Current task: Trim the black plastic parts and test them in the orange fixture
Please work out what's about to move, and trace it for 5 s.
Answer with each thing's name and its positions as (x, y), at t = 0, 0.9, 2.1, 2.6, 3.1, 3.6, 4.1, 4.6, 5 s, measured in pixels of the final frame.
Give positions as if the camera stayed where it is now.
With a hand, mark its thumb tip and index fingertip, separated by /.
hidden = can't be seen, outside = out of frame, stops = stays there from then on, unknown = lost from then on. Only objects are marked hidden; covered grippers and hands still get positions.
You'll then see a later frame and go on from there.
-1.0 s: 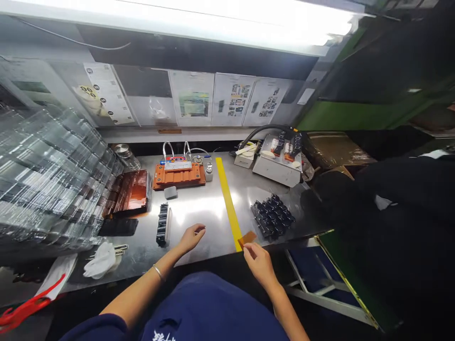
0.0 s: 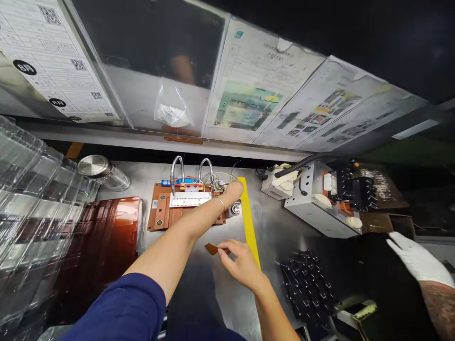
amber film strip: (211, 249) (186, 217) (189, 200) (189, 203) (189, 203) hidden hidden hidden hidden
long black plastic part: (161, 300) (161, 300) (161, 300) (163, 288) (185, 227) (194, 210) (192, 211) (192, 258) (178, 292)
left hand: (237, 189)/(240, 187) (174, 205)/(170, 209) (171, 204)/(168, 207) (156, 222)/(156, 224) (183, 225)/(186, 219) (186, 212)/(188, 205) (178, 205)/(170, 195) (165, 284)/(169, 275) outside
right hand: (221, 248)/(215, 250) (209, 208)/(209, 208) (210, 205)/(210, 210) (162, 292)/(168, 275) (188, 228)/(186, 221) (229, 192)/(231, 190) (225, 193)/(225, 187) (216, 255)/(208, 242) outside

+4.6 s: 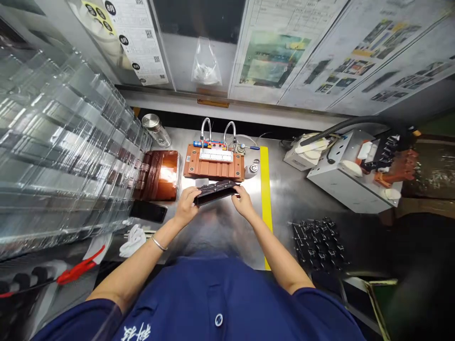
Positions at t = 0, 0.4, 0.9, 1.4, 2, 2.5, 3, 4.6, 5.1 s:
long black plastic part: (215, 193) (206, 199) hidden outside outside outside outside hidden hidden
left hand: (197, 200)/(200, 192) (181, 215)/(190, 211) unknown
right hand: (234, 196)/(229, 188) (194, 245)/(185, 229) (258, 150)/(256, 155) (240, 178)/(239, 170) (203, 251)/(211, 255) (202, 288)/(205, 286) outside/(172, 338) unknown

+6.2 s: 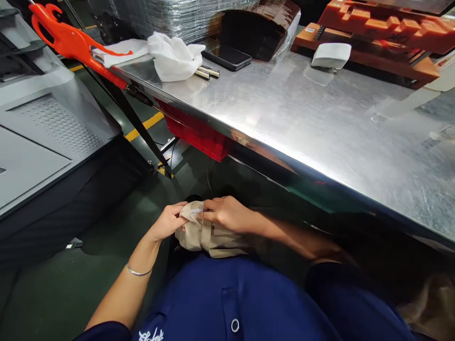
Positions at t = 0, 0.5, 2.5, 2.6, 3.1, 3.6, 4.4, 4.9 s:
white tissue paper: hidden hidden hidden hidden hidden hidden (222, 181) (230, 191)
left hand: (193, 218)/(195, 219) (179, 214)/(180, 221) (192, 221)/(192, 219) (189, 227)/(192, 232) (201, 231)/(212, 228) (206, 228)/(203, 230) (216, 207)/(226, 205) (220, 193)/(220, 191)
right hand: (208, 218)/(202, 217) (242, 225)/(242, 230) (218, 244)/(217, 247) (219, 211)/(216, 213) (226, 225)/(225, 225) (221, 214)/(221, 212) (241, 188)/(234, 187) (239, 184)/(238, 187)

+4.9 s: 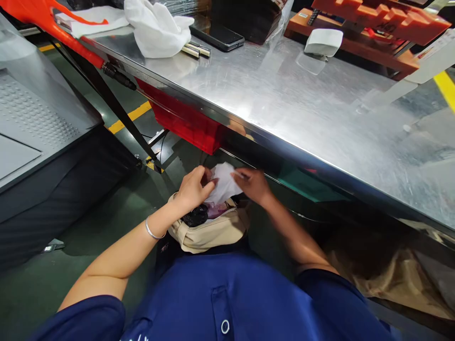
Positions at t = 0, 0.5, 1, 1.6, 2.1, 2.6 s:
left hand: (213, 184)/(213, 182) (208, 202)/(210, 201) (207, 207)/(210, 204) (220, 193)/(221, 194) (223, 189)/(222, 170) (213, 162)/(220, 170)
right hand: (232, 174)/(231, 177) (231, 183)/(229, 179) (224, 179)/(225, 177) (222, 188)/(224, 187) (237, 172)/(232, 174) (217, 192)/(214, 184)

